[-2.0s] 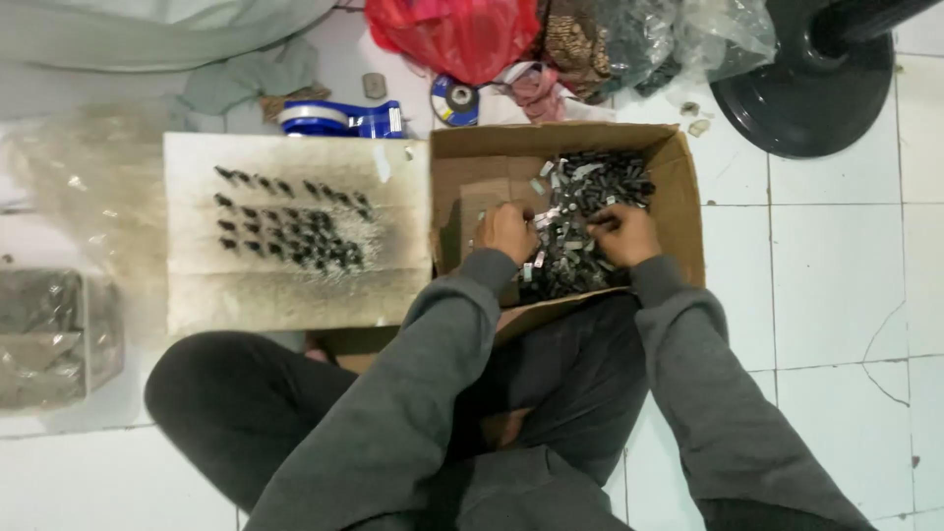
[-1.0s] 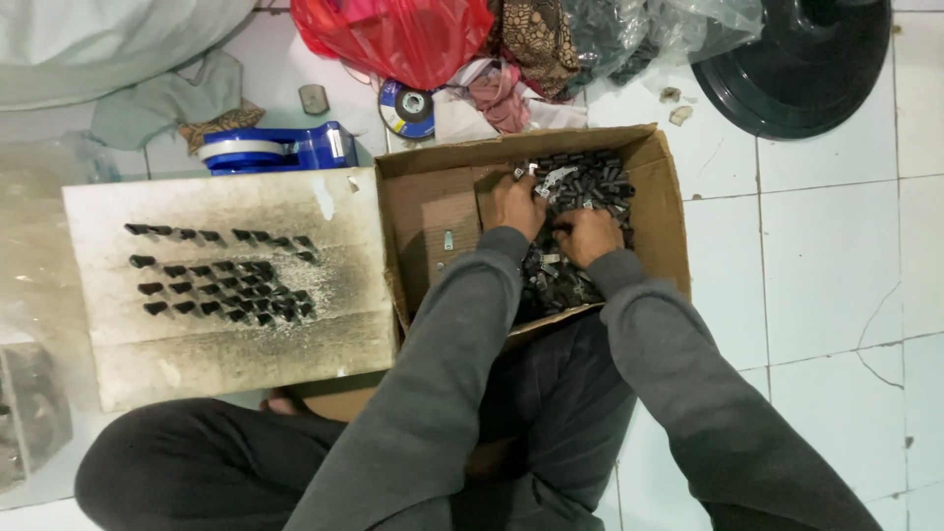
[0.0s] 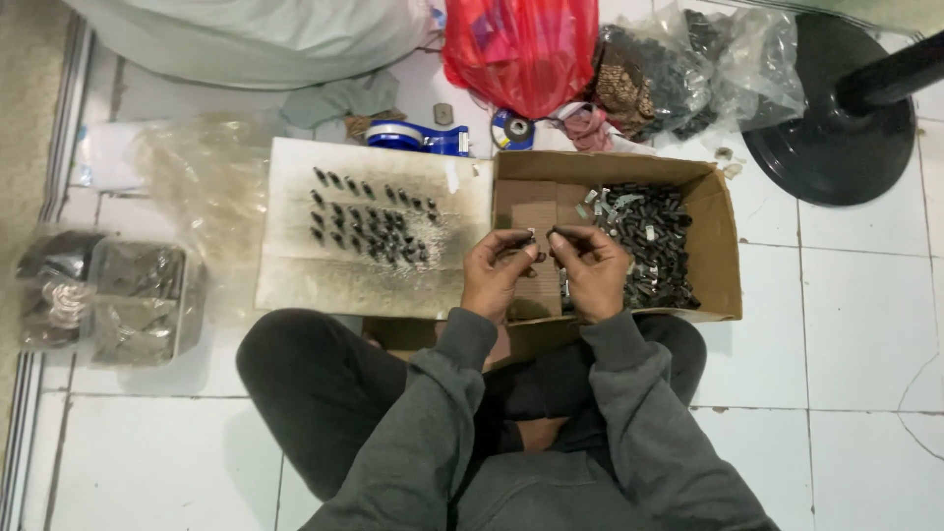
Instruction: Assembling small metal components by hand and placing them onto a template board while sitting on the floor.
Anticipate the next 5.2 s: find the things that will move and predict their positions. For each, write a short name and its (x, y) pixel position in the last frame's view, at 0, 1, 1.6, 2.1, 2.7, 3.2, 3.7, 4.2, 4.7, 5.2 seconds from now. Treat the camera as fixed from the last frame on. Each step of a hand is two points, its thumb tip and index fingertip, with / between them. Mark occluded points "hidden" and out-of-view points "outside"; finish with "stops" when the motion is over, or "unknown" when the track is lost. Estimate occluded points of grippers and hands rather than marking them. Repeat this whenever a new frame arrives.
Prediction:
small black metal component: (555, 232) (506, 274) (502, 277) (505, 285) (466, 280) (417, 240) (420, 235) (434, 222) stops
small silver metal clip: (531, 235) (497, 274) (499, 277) (504, 285) hidden hidden hidden hidden hidden hidden
left hand: (534, 250)/(526, 235) (498, 280)/(492, 267) (498, 287)/(494, 272) (499, 293)/(496, 277) (456, 285)/(449, 277) (436, 284)/(434, 265) (441, 279)/(434, 257) (470, 278)/(467, 262) (553, 265)/(551, 256) (563, 265)/(564, 269)
right hand: (555, 239)/(561, 229) (508, 282)/(510, 274) (511, 288)/(514, 272) (512, 298)/(518, 279) (477, 281)/(481, 271) (436, 244)/(439, 232) (435, 243)/(443, 233) (488, 235)/(496, 223) (621, 251)/(626, 243) (590, 284)/(591, 273)

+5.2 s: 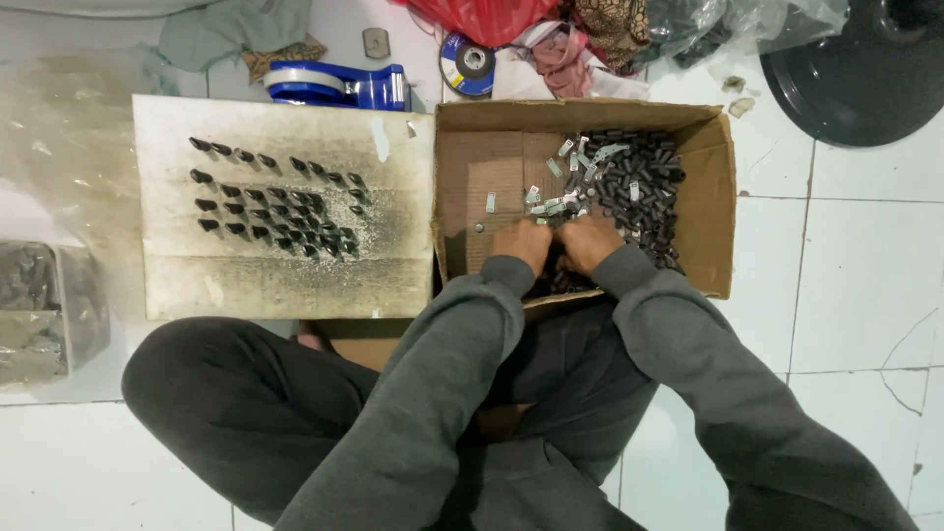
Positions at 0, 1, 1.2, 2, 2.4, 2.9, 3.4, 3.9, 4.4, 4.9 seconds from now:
small black metal component: hidden hidden hidden (563, 224) (507, 259) (455, 285) (452, 302) (458, 302) (429, 296) (377, 238)
small silver metal clip: hidden (551, 216) (529, 213) (547, 227) (457, 279) (428, 312) (442, 313) (449, 313) hidden hidden
left hand: (531, 242)/(532, 246) (549, 221)/(546, 215) (533, 217)/(530, 206) (538, 234)/(533, 219) (449, 289)/(441, 263) (424, 324)/(416, 306) (435, 330)/(428, 317) (438, 333)/(434, 313) (404, 323)/(394, 306) (381, 306)/(385, 299)
right hand: (563, 260)/(565, 246) (555, 235)/(568, 217) (568, 247)/(572, 241) (566, 231)/(575, 223) (504, 279)/(512, 262) (455, 303)/(462, 293) (458, 316)/(460, 308) (465, 312)/(472, 294) (439, 304)/(444, 290) (391, 258)/(396, 237)

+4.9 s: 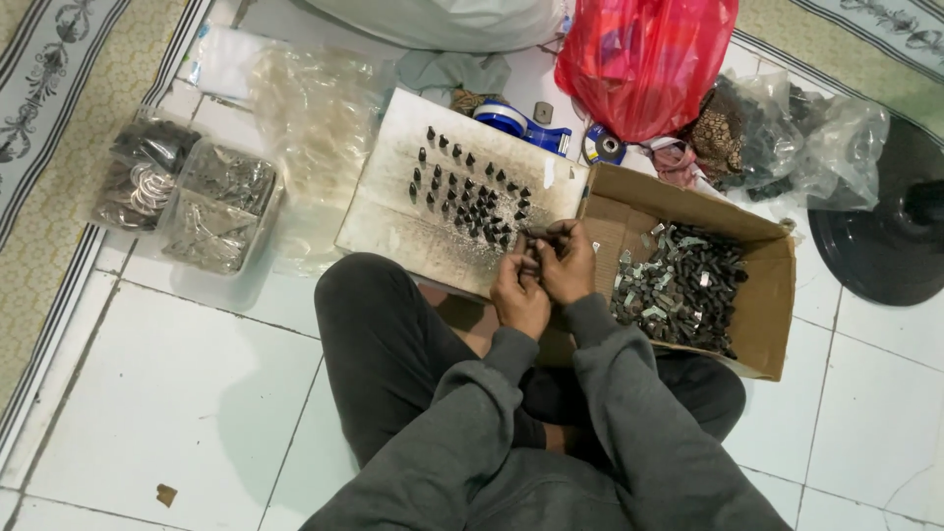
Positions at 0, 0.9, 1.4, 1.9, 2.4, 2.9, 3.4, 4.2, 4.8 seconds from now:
small black metal component: hidden hidden hidden hidden hidden hidden hidden (729, 279) (680, 273)
left hand: (522, 275)/(532, 267) (567, 275)/(573, 269) (633, 291)/(633, 281) (632, 266)/(631, 257) (653, 252)/(652, 239) (684, 253)/(691, 250) (673, 255)/(664, 260) (680, 270)/(681, 260) (673, 274)/(668, 260)
right hand: (536, 243)/(548, 228) (596, 254)/(608, 241) (659, 299)/(657, 290) (640, 300)/(643, 297) (653, 266)/(654, 256) (695, 292)/(697, 290) (709, 279)/(709, 279) (728, 279)/(728, 279) (683, 280)/(693, 270)

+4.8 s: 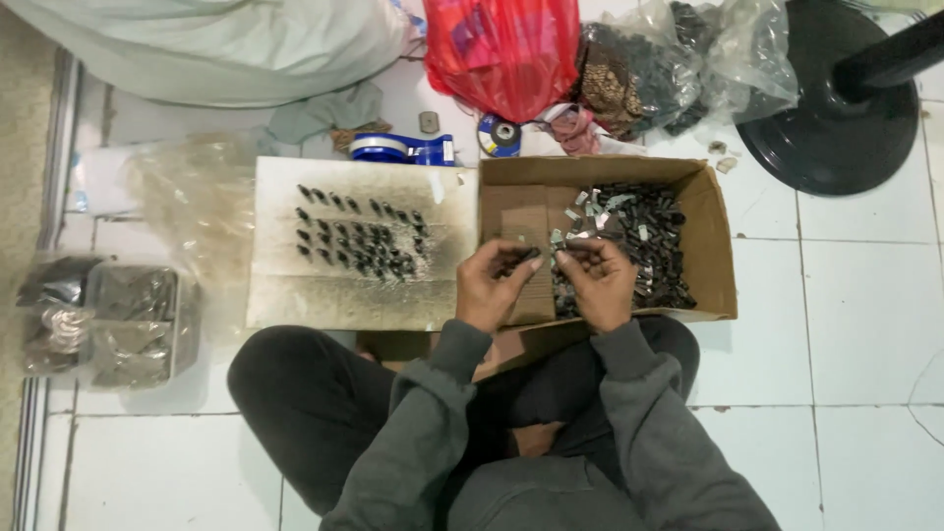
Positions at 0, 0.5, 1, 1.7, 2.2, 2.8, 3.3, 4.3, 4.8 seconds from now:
small black metal component: (561, 251) (493, 270) (478, 275) (486, 279) (481, 282) (376, 283) (359, 278) (370, 260) (370, 260)
small silver metal clip: (537, 255) (471, 283) (460, 282) (472, 287) hidden hidden hidden hidden hidden
left hand: (536, 261)/(528, 249) (464, 288)/(462, 275) (452, 288)/(448, 275) (463, 293)/(460, 279) (455, 298)/(452, 285) (351, 313)/(346, 295) (355, 311)/(314, 284) (517, 284)/(516, 270) (564, 248)/(565, 248)
right hand: (563, 258)/(573, 244) (491, 280)/(498, 271) (472, 285)/(476, 279) (486, 292)/(484, 274) (483, 290)/(484, 279) (379, 299)/(364, 286) (367, 300)/(351, 280) (592, 260)/(594, 249) (617, 260)/(614, 250)

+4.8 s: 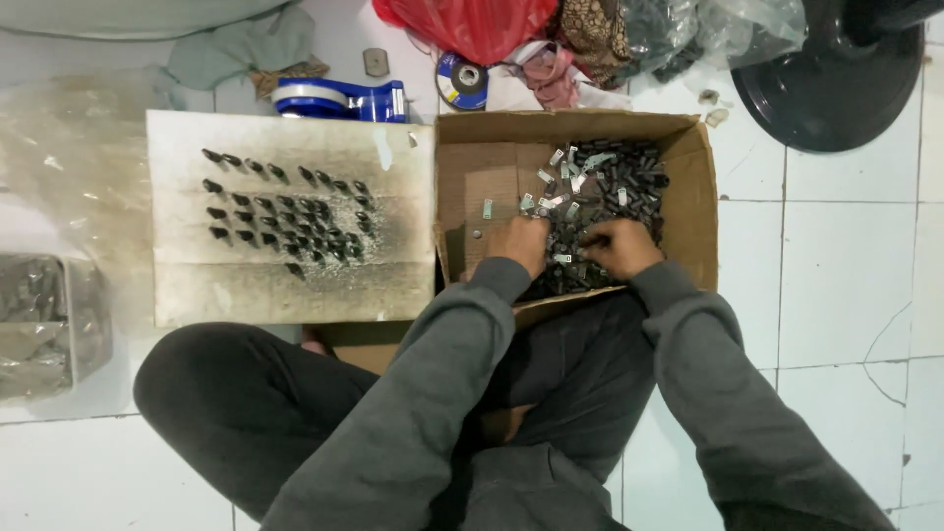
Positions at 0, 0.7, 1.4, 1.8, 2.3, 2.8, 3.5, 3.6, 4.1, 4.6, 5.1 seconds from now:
small black metal component: hidden hidden hidden hidden hidden (591, 234) (507, 236) (497, 237) (477, 258) (484, 271) (490, 270)
small silver metal clip: hidden hidden hidden hidden hidden (531, 215) (476, 261) (464, 269) (448, 299) (459, 312) (465, 313)
left hand: (532, 243)/(532, 243) (541, 220)/(543, 211) (565, 213)/(571, 194) (568, 212)/(571, 207) (551, 234)/(553, 223) (531, 216)/(531, 222) (468, 275)/(461, 258) (459, 283)/(452, 263) (440, 316)/(428, 297) (456, 327)/(441, 311) (462, 326)/(448, 302)
right hand: (588, 255)/(587, 242) (599, 210)/(601, 203) (598, 230)/(600, 219) (619, 247)/(618, 241) (615, 227)/(613, 222) (589, 250)/(592, 236) (498, 269)/(506, 254) (489, 276)/(498, 259) (465, 299)/(471, 291) (480, 318)/(483, 312) (482, 319)/(475, 306)

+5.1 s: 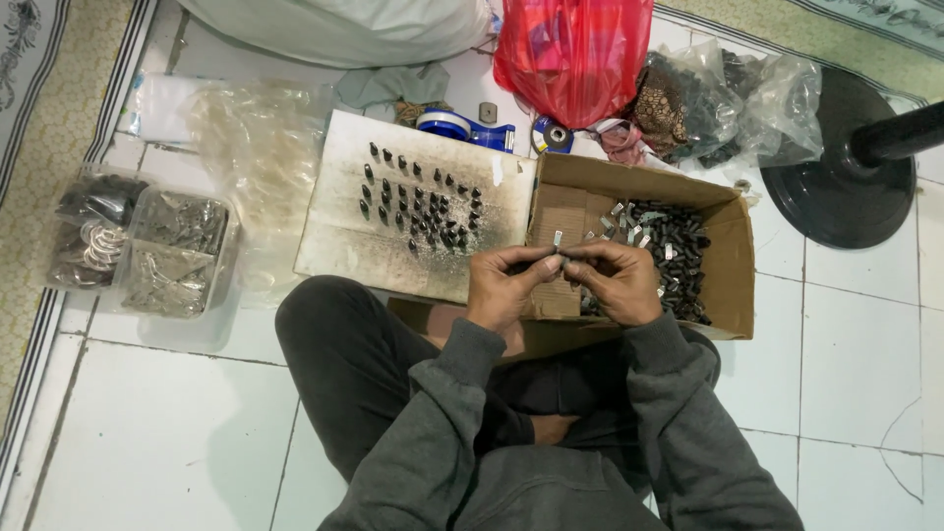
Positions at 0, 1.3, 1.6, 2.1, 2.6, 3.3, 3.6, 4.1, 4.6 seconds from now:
small black metal component: (562, 254) (445, 265) (446, 266) (431, 251) (417, 236) stops
left hand: (560, 258)/(548, 244) (415, 281)/(406, 276) (417, 280)/(411, 276) (453, 287)/(443, 279) (592, 257)/(590, 245) (614, 244)/(615, 243) (616, 243)/(617, 236) (599, 234)/(593, 230) (599, 221)/(590, 216)
right hand: (569, 265)/(565, 254) (443, 271)/(448, 272) (442, 272)/(448, 274) (471, 289)/(480, 291) (648, 264)/(654, 255) (653, 257)/(653, 246) (646, 239)/(645, 233) (630, 256)/(632, 248) (633, 250)/(639, 236)

